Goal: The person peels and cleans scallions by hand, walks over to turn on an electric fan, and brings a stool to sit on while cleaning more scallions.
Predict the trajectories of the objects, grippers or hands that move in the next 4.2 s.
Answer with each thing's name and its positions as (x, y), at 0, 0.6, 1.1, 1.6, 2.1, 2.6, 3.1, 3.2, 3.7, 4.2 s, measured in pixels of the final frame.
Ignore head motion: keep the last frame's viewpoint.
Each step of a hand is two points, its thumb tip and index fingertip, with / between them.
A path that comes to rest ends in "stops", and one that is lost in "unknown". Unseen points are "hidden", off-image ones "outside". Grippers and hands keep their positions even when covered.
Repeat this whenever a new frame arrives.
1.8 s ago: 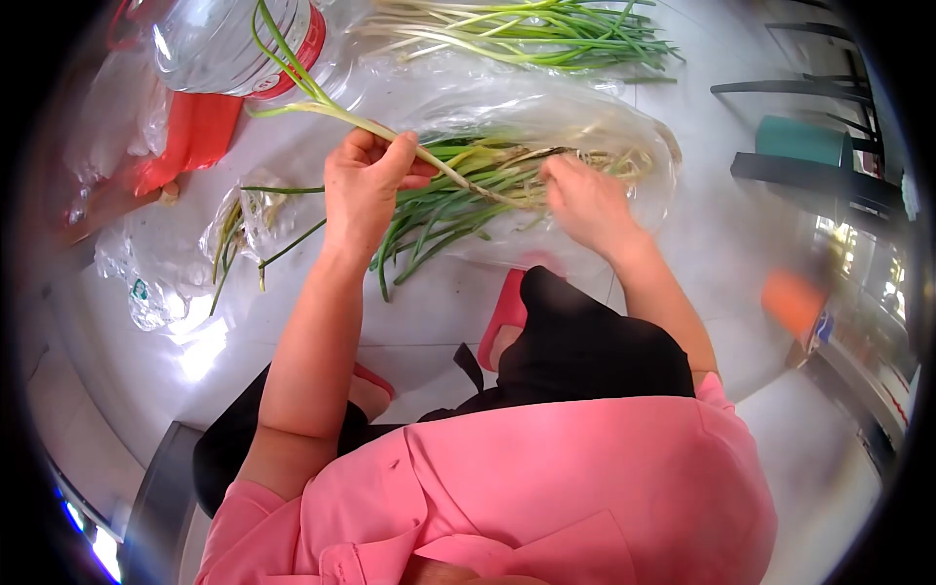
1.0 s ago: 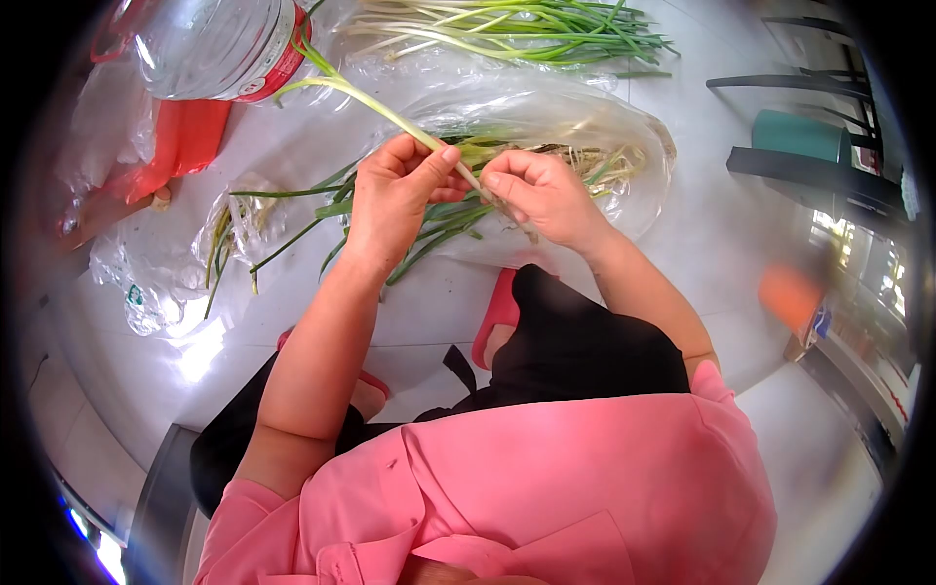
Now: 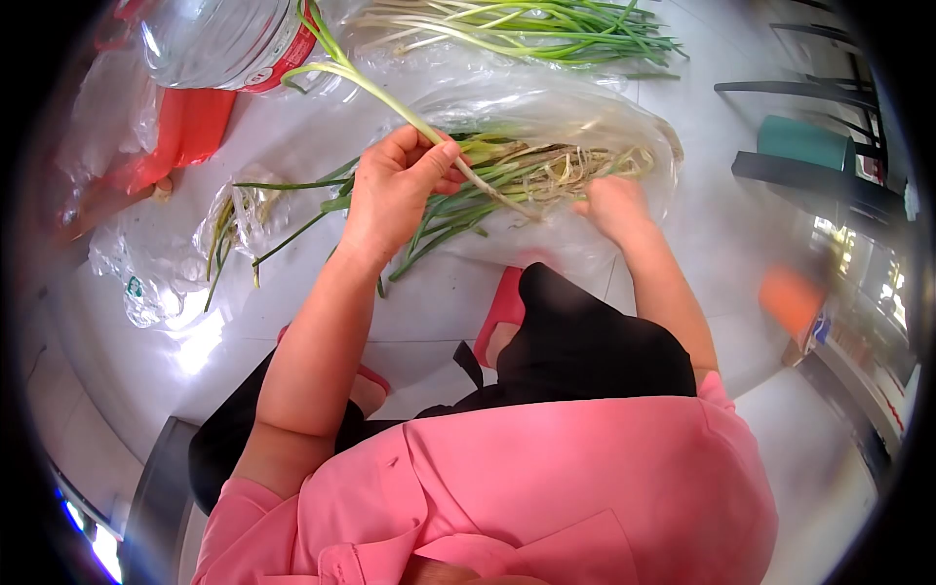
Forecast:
scallion with long white stem: (407, 116) (431, 118) (426, 111) (446, 120) (447, 122) (447, 123) (446, 124) (447, 123) (413, 119) (417, 118)
left hand: (453, 145)/(457, 150) (475, 136)/(474, 145) (468, 123)/(468, 131) (478, 139)/(482, 142) (485, 146)/(494, 141) (497, 156)/(498, 154) (490, 152)/(492, 152) (486, 149)/(489, 149) (443, 128)/(444, 132) (446, 121)/(443, 132)
right hand: (578, 207)/(593, 201) (518, 186)/(520, 182) (605, 197)/(604, 196) (578, 175)/(578, 175) (533, 190)/(526, 194) (530, 183)/(528, 191) (540, 175)/(531, 189) (551, 168)/(542, 181) (608, 163)/(600, 168) (594, 176)/(593, 170)

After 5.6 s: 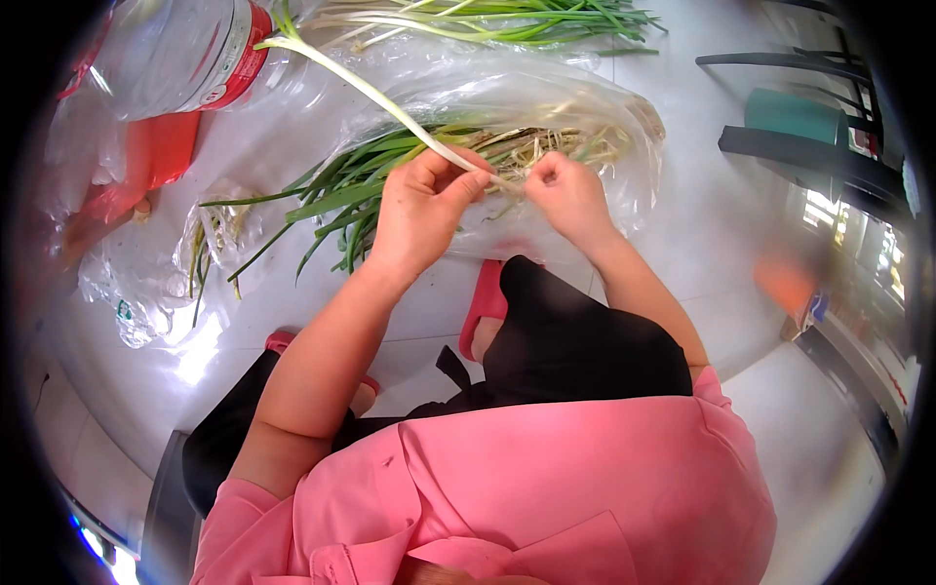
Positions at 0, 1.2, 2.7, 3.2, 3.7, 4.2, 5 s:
scallion with long white stem: (398, 113) (402, 90) hidden hidden hidden hidden hidden
left hand: (482, 175)/(482, 170) (491, 171)/(489, 166) (453, 203)/(468, 187) (421, 169)/(441, 138) (363, 400)/(372, 357) outside unknown
right hand: (533, 180)/(537, 183) (578, 186)/(580, 179) (541, 139)/(534, 126) (529, 208)/(534, 178) (565, 211)/(571, 176) (680, 454)/(669, 455) (659, 582)/(653, 583)

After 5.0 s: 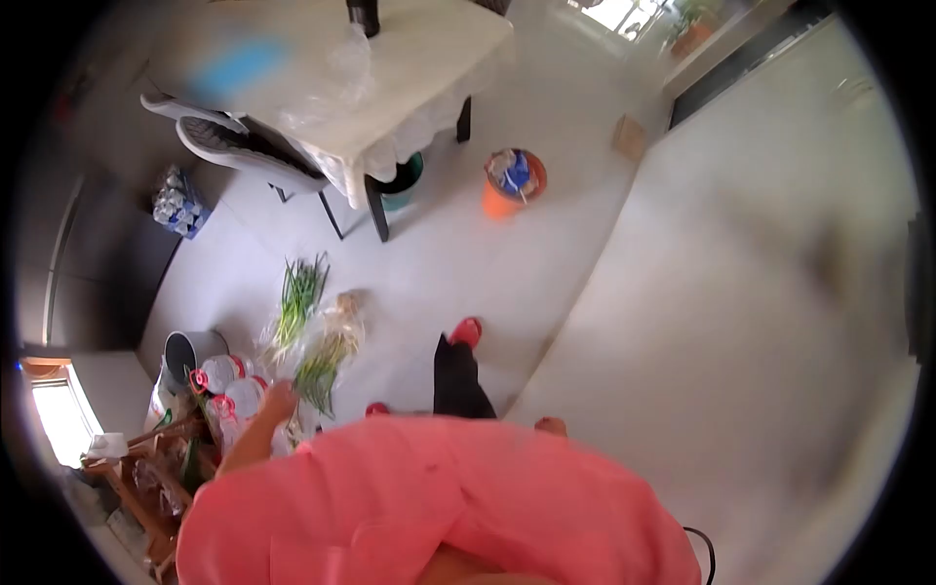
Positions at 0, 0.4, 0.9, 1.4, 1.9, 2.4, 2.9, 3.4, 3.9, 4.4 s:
left hand: (294, 396)/(290, 386) (361, 263)/(355, 247) (443, 116)/(440, 107) (453, 111)/(444, 108) (510, 103)/(505, 99) (566, 75)/(563, 75) (551, 40)/(546, 43) outside outside outside
right hand: (540, 428)/(539, 431) (668, 322)/(666, 316) (695, 301)/(690, 300) (689, 298)/(685, 302) (683, 237)/(680, 240) (663, 140)/(661, 145) (656, 43)/(654, 44) (667, 52)/(666, 54) (667, 12)/(665, 13) (669, 18)/(669, 20)

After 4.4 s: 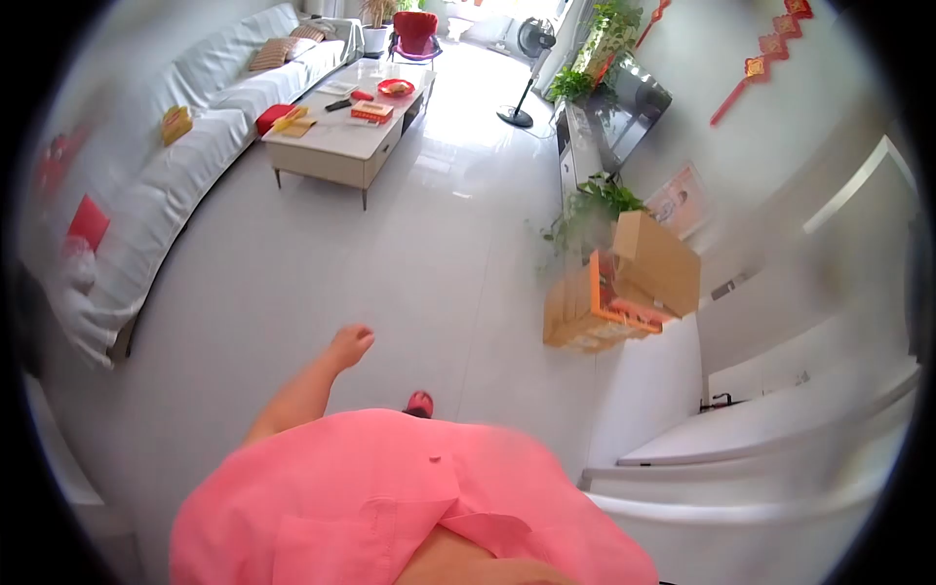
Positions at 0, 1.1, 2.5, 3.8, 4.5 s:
black pedestal fan: (535, 44) (535, 44) (535, 44) (520, 60) (521, 59)
left hand: (363, 343)/(362, 341) (417, 119)/(412, 123) (474, 47)/(470, 50) (519, 48)/(514, 50) (531, 59)/(528, 61)
right hand: (502, 466)/(502, 468) (523, 155)/(525, 157) (534, 62)/(546, 70) (537, 67)/(537, 64) (539, 62)/(538, 61)

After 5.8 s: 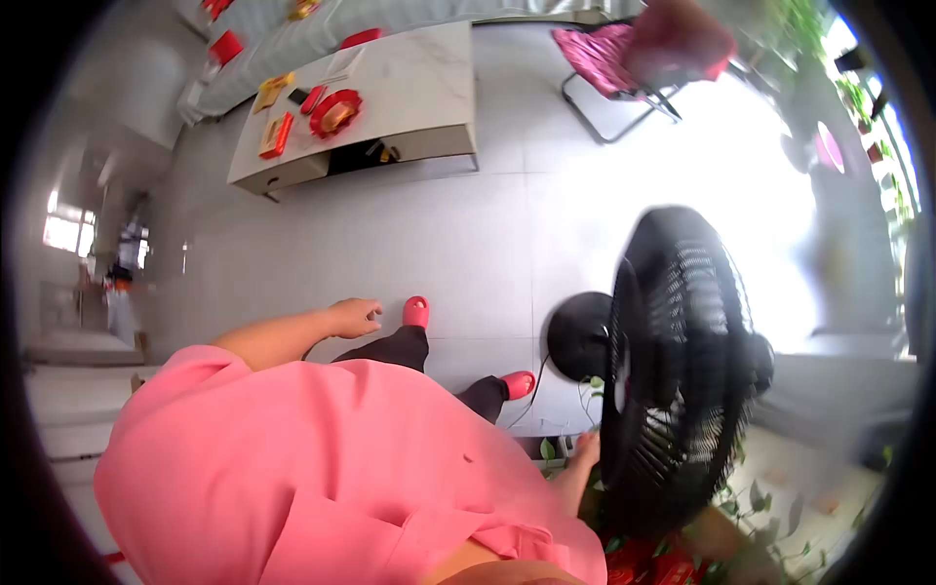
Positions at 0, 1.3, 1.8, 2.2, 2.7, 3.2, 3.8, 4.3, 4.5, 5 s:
left hand: (377, 327)/(378, 313) (213, 270)/(217, 278) (186, 289)/(188, 293) (158, 194)/(160, 196) (176, 190)/(175, 193) (226, 44)/(227, 45) (309, 21)/(310, 24) (341, 48)/(342, 53) (346, 54)/(347, 59) (339, 45)/(341, 50)
right hand: (579, 431)/(582, 434) (318, 139)/(318, 143) (247, 160)/(246, 163) (246, 135)/(248, 137) (237, 94)/(237, 96) (267, 73)/(268, 76) (316, 36)/(318, 39) (380, 39)/(383, 43) (384, 40)/(384, 46) (366, 42)/(363, 48)

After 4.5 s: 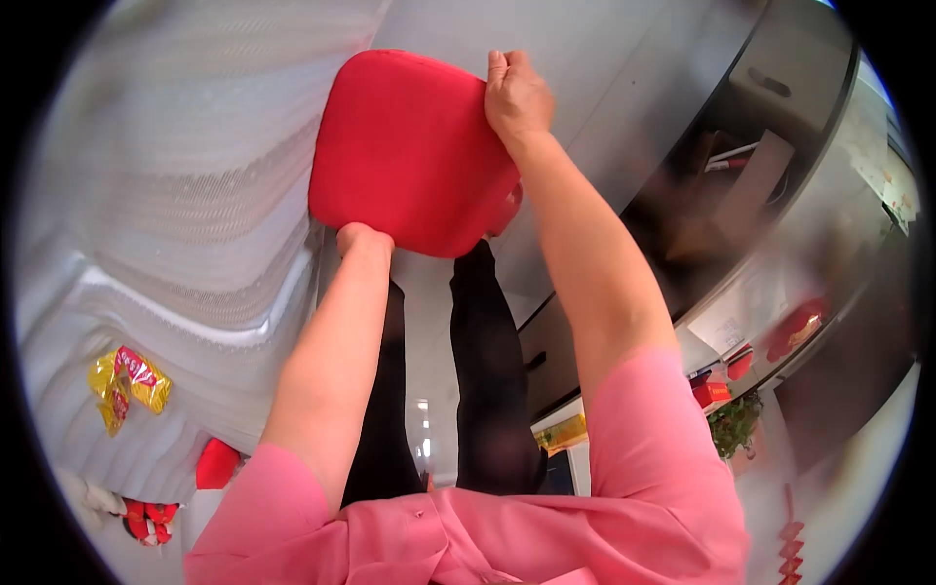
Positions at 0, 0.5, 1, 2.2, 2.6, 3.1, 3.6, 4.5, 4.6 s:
red cushioned square stool: (414, 152) (429, 218) (390, 561) (476, 566) (479, 551) (483, 543) (478, 535) (466, 529) (463, 528)
left hand: (353, 216)/(362, 211) (335, 254)/(353, 241) (208, 574)/(208, 538) (513, 570)/(510, 558) (510, 554)/(505, 549) (508, 544)/(504, 540) (498, 537)/(496, 533) (480, 531)/(478, 528) (477, 530)/(475, 528)
right hand: (499, 58)/(509, 67) (548, 154)/(542, 171) (577, 557)/(554, 549) (438, 574)/(440, 569) (446, 554)/(445, 552) (456, 547)/(459, 544) (458, 539)/(460, 536) (450, 531)/(452, 529) (448, 530)/(450, 529)

